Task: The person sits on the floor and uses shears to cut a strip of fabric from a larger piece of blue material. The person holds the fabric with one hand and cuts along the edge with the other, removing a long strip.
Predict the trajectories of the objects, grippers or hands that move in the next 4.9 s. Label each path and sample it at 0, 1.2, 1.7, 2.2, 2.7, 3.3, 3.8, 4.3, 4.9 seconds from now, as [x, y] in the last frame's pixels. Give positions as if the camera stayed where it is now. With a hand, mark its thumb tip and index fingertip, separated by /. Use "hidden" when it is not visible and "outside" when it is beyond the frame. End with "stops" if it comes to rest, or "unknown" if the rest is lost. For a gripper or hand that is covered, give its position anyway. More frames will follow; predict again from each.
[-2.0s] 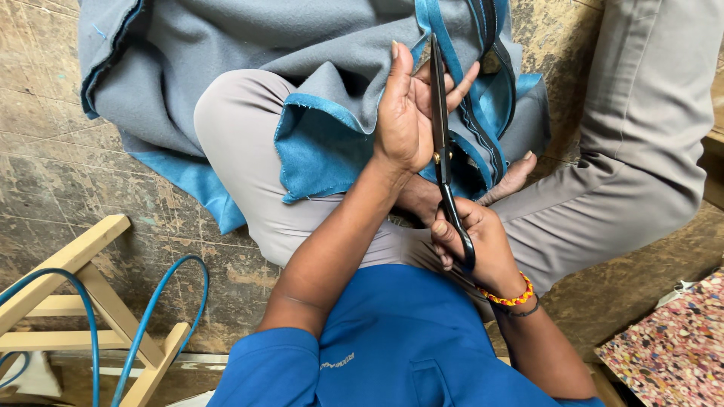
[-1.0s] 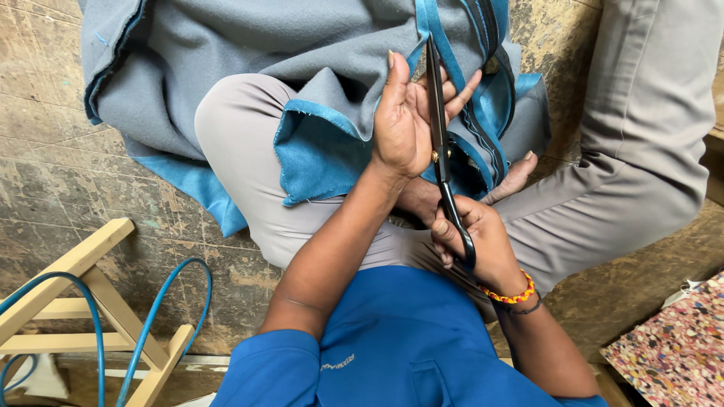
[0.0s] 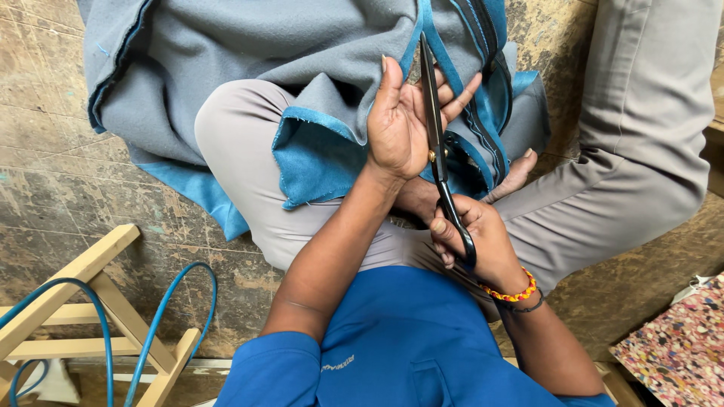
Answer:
black tailor's shears: [437, 156] outside outside outside outside outside outside outside [364, 58]
blue and grey zippered fabric: [315, 59] [300, 38] [297, 17] [308, 24] [303, 22] outside outside outside outside
left hand: [384, 57]/[435, 78] [379, 47]/[394, 43] [375, 33]/[383, 22] [358, 17]/[381, 1] [384, 25]/[384, 28] [338, 19]/[337, 14] outside outside outside
right hand: [433, 222]/[438, 226] [418, 75]/[452, 73] outside outside [441, 8]/[464, 7] [409, 2]/outside outside outside [336, 143]/[366, 137]

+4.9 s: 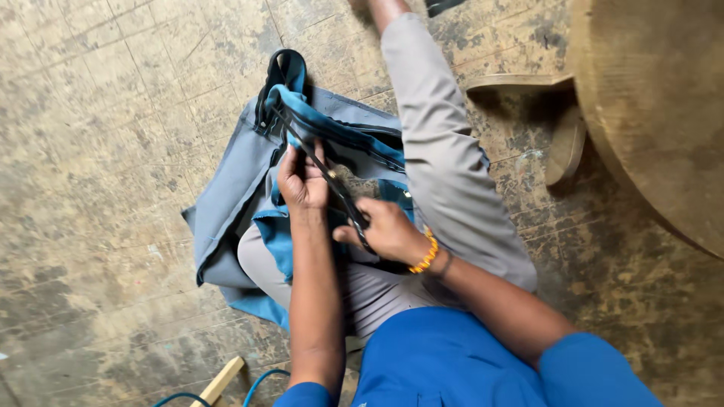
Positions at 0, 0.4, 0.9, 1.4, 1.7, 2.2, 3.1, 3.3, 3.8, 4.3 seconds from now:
black tailor's shears: [330, 177] [382, 205] [389, 201] [392, 200] [392, 198] [391, 195] [393, 197] [391, 196] stops
blue and grey zippered fabric: [271, 175] [293, 181] [298, 184] stops
left hand: [290, 148]/[295, 137] [313, 147]/[317, 141] [329, 146]/[331, 143] [332, 144]/[335, 143] [323, 145]/[332, 144] [325, 145]/[336, 146] [322, 149]/[337, 141] [324, 149]/[339, 140] [331, 149]/[342, 140] [334, 148]/[345, 141]
right hand: [337, 235]/[361, 223] [395, 250]/[403, 252] [405, 248]/[414, 251] [404, 246]/[414, 247] [406, 246]/[417, 247] [404, 242]/[418, 246] [406, 243]/[419, 247] [403, 241]/[418, 246] stops

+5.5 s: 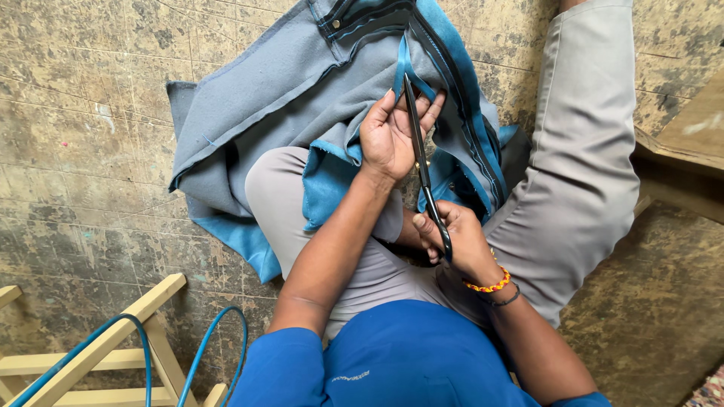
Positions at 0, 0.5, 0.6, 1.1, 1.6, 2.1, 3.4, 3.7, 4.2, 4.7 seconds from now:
black tailor's shears: [423, 164] [486, 105] [508, 52] [485, 30] [507, 19] [485, 125] [435, 157] stops
left hand: [390, 92]/[411, 87] [387, 95]/[413, 82] [386, 97]/[413, 84] [408, 108]/[421, 101] [399, 67]/[404, 79] [390, 52]/[410, 58] [401, 68]/[434, 68] stops
right hand: [416, 218]/[425, 230] [445, 170]/[463, 171] [451, 123]/[476, 118] [453, 75]/[482, 73] [461, 89]/[484, 94] [462, 187]/[464, 197] [435, 208]/[437, 225] [433, 205]/[436, 223] stops

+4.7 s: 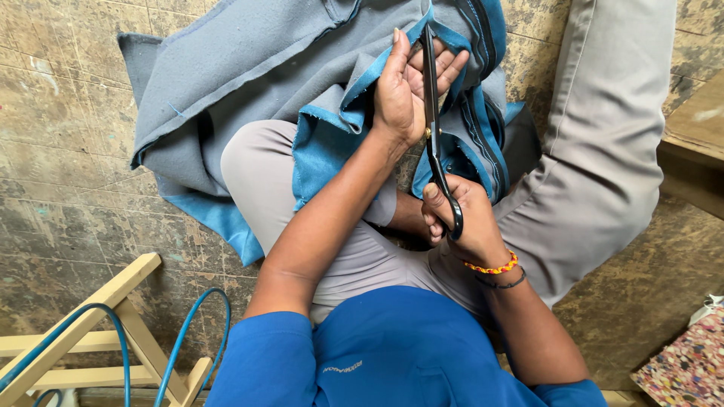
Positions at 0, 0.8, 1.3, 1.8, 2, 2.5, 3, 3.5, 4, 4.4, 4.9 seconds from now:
black tailor's shears: [432, 132] [433, 132] [432, 129] [433, 130] [432, 130] [431, 130] [433, 130] [455, 121] [473, 141] [519, 60] outside
left hand: [393, 33]/[437, 39] [389, 37]/[440, 36] [390, 38]/[439, 38] [385, 35]/[440, 33] [383, 36]/[438, 34] [383, 36]/[437, 37] [382, 34]/[438, 33] [424, 13]/[441, 14] [425, 16]/[421, 24] [416, 78]/[414, 79] [395, 60]/[389, 54]
right hand: [427, 186]/[428, 203] [428, 186]/[431, 205] [426, 184]/[428, 201] [428, 184]/[430, 204] [428, 184]/[430, 203] [426, 183]/[425, 199] [428, 184]/[429, 202] [446, 177]/[446, 196] [458, 205]/[463, 216] [453, 140]/[482, 138] [457, 16]/[487, 13]

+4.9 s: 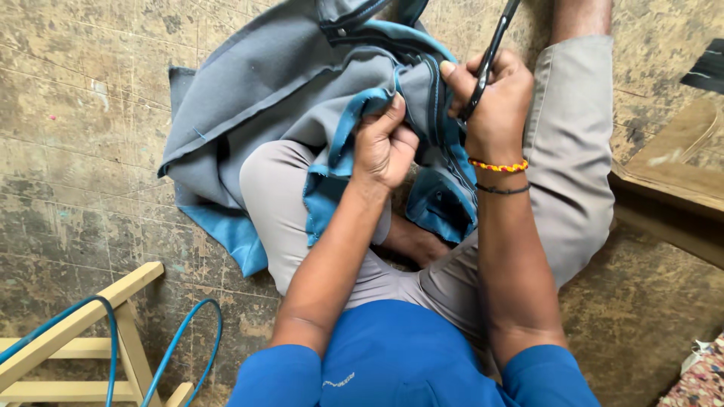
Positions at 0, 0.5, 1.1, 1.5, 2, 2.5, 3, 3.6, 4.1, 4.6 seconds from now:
black tailor's shears: [498, 40] [503, 34] [422, 163] [424, 161] [424, 161] [426, 159] [426, 159] [447, 171] [429, 164] [432, 162]
left hand: [395, 100]/[391, 94] [402, 70]/[405, 72] [404, 62]/[407, 65] [405, 66]/[409, 67] [405, 66]/[415, 65] [402, 62]/[412, 66] [403, 63]/[411, 71] [401, 51]/[421, 57] [409, 68]/[432, 83] [412, 66]/[437, 80]
right hand: [447, 66]/[471, 65] [464, 59]/[486, 64] [415, 217]/[418, 228] [419, 214]/[421, 228] [416, 215]/[422, 229] [422, 213]/[426, 229] [419, 212]/[426, 227] [437, 228]/[441, 240] [424, 215]/[427, 231] [422, 214]/[428, 228]

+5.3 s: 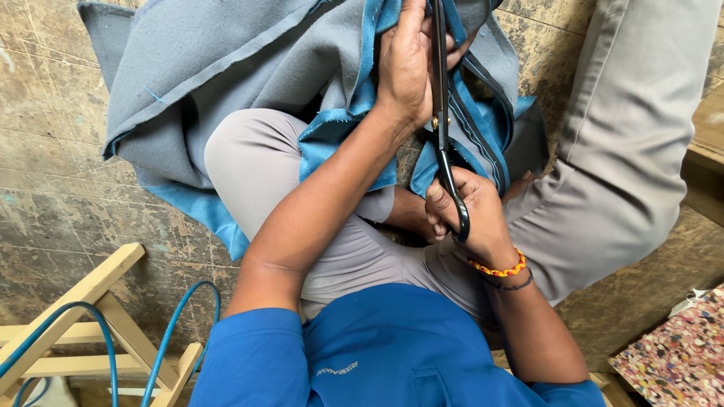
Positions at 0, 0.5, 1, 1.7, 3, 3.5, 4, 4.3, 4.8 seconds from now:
black tailor's shears: [441, 121] [441, 122] [439, 122] outside outside outside outside [460, 112] [433, 120]
blue and grey zippered fabric: [312, 66] [312, 66] [312, 67] [310, 57] [306, 59] [299, 54] [296, 52] [291, 55] [303, 58]
left hand: outside/[444, 26] outside/[438, 27] outside/[448, 14] [398, 11]/[447, 33] [384, 43]/[387, 52] outside outside outside outside
right hand: [428, 188]/[432, 201] [428, 188]/[434, 203] [426, 189]/[435, 200] outside outside outside [488, 34]/[495, 49] [439, 196]/[440, 181] [427, 196]/[427, 197]

